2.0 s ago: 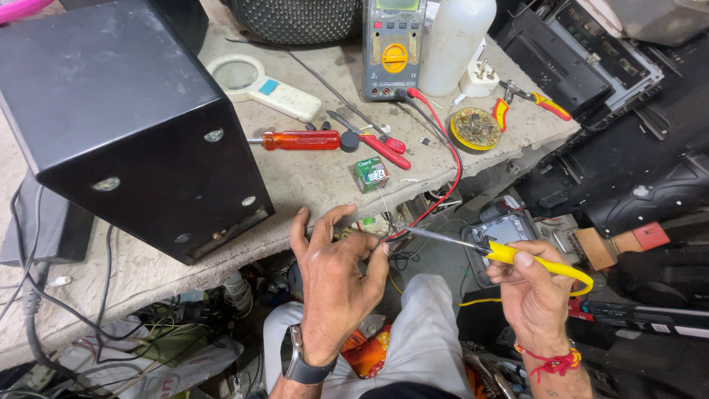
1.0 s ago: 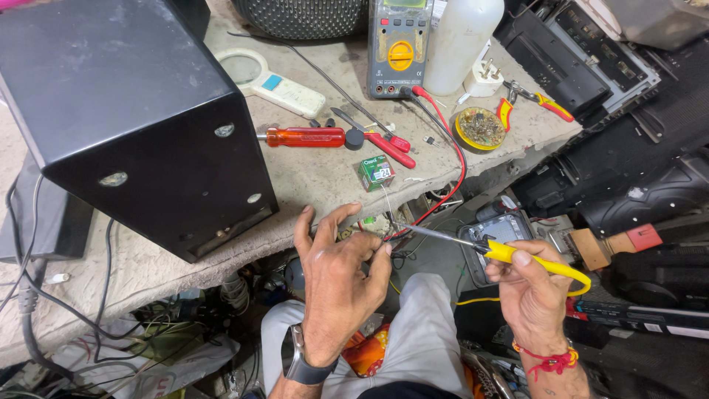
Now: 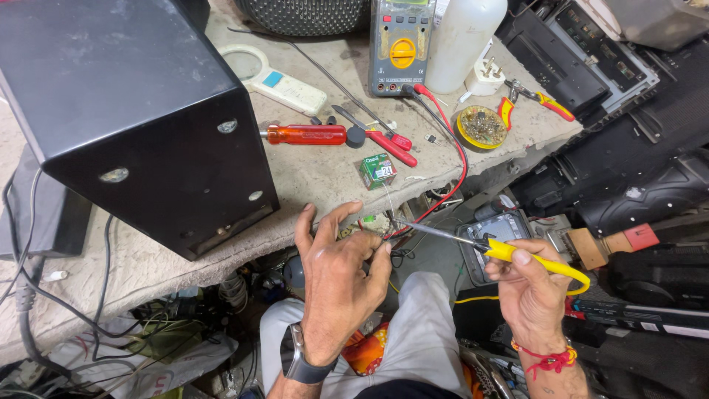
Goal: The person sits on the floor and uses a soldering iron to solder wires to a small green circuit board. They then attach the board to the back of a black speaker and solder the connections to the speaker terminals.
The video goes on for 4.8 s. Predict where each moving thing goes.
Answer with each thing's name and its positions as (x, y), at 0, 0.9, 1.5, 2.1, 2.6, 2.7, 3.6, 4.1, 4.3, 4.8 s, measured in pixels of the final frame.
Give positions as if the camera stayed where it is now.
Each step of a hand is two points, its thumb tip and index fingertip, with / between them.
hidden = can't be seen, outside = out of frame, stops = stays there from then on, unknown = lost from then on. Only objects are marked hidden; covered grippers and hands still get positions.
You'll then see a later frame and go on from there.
short thin black wire: (388, 236) (393, 230) (393, 225) stops
left hand: (385, 249)/(379, 248) (389, 239)/(383, 240) (391, 233)/(385, 230) stops

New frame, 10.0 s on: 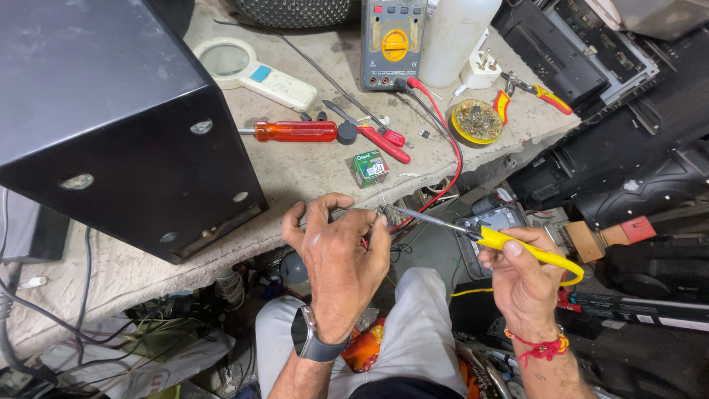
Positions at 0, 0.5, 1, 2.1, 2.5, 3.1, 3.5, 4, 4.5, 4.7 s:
yellow soldering iron: (493, 239) (502, 241) (507, 244) (493, 242) (489, 241) (487, 238) (489, 240) (487, 237) (484, 233) (483, 231)
short thin black wire: (382, 212) (383, 212) (389, 226) (385, 215) (385, 215) (384, 212) (384, 215) (383, 212) stops
left hand: (384, 222)/(375, 222) (383, 224)/(374, 223) (389, 235)/(378, 233) (383, 223)/(375, 222) (382, 222)/(375, 224) (383, 220)/(374, 223) (382, 222)/(373, 223) (382, 219)/(373, 221) stops
right hand: (513, 246)/(508, 232) (522, 249)/(515, 234) (528, 252)/(521, 240) (514, 248)/(509, 235) (510, 247)/(505, 233) (508, 245)/(503, 232) (508, 246)/(503, 232) (507, 244)/(502, 231) (505, 240)/(500, 227) (505, 238)/(499, 225)

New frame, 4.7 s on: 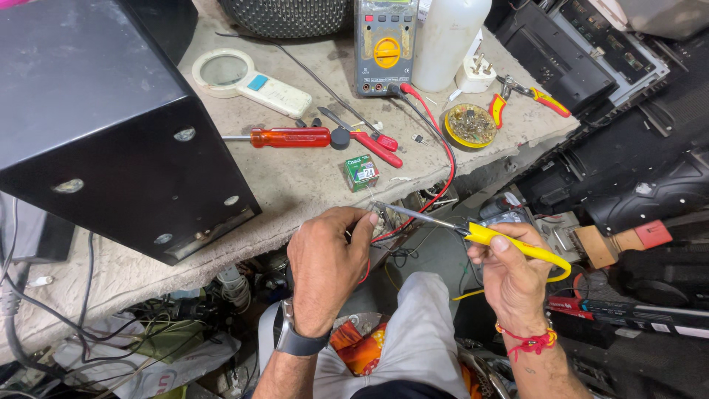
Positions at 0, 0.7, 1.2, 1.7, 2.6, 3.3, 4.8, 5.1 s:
yellow soldering iron: (480, 234) (477, 230) (475, 227) (489, 232) (512, 230) (527, 231) outside outside
black box speaker: (106, 130) (106, 130) (106, 130) (106, 130) (106, 130) (106, 130) (159, 148) (138, 131)
short thin black wire: (373, 211) (372, 207) (372, 204) (373, 209) (375, 216) (345, 261) (136, 306) (128, 299)
left hand: (373, 217)/(366, 220) (373, 211)/(367, 217) (374, 210)/(366, 214) (373, 216)/(367, 218) (373, 223)/(366, 227) (344, 267)/(345, 270) (116, 320)/(125, 314) (127, 312)/(131, 301)
right hand: (501, 241)/(496, 228) (497, 237)/(493, 224) (494, 234)/(490, 222) (510, 240)/(505, 226) (534, 239)/(526, 228) (551, 243)/(541, 236) (87, 32)/outside outside

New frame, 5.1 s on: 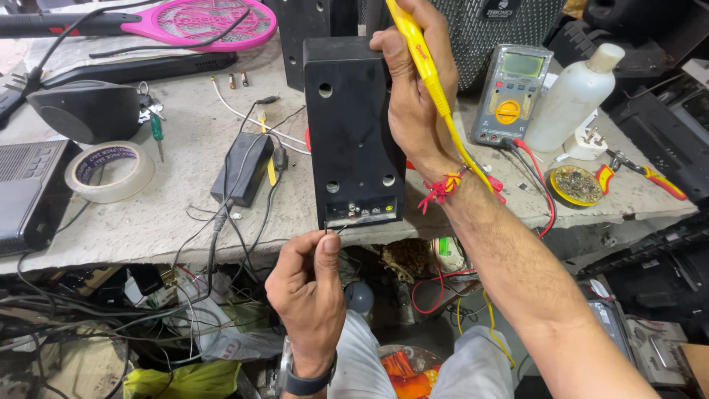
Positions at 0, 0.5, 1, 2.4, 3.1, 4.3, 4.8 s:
yellow soldering iron: (412, 38) (406, 33) (410, 62) (418, 142) (502, 193) (497, 235) (473, 231)
short thin black wire: (332, 229) (366, 220) (366, 207) (365, 212) (362, 220) (365, 210) (364, 207)
left hand: (332, 237)/(331, 233) (354, 228)/(352, 218) (357, 217)/(357, 209) (366, 222)/(360, 217) (365, 220)/(359, 218) stops
right hand: (388, 46)/(399, 9) (379, 33)/outside (386, 75)/(400, 26) (386, 184)/(412, 125) (479, 215)/(502, 178) (496, 246)/(503, 218) (464, 242)/(478, 214)

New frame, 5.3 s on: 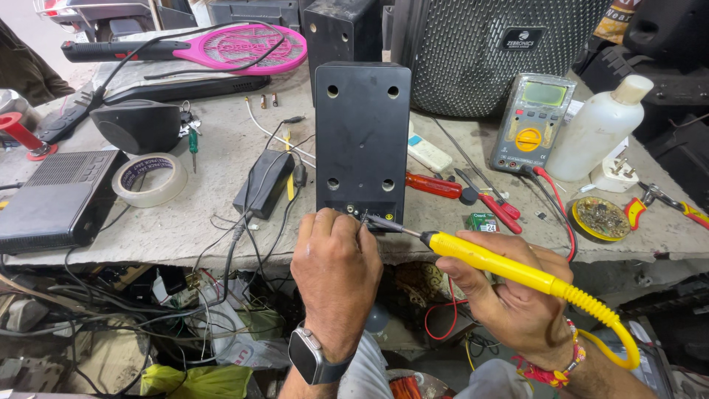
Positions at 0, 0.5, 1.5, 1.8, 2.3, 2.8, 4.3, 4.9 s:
yellow soldering iron: (456, 248) (443, 249) (438, 283) (441, 277) (441, 275) (441, 274) (501, 286) (459, 264)
right hand: (442, 264)/(465, 231) (420, 268)/(440, 238) (422, 293)/(447, 264) (426, 285)/(450, 260) (425, 284)/(450, 260) (425, 284)/(451, 259) (486, 291)/(515, 270) (443, 272)/(468, 250)

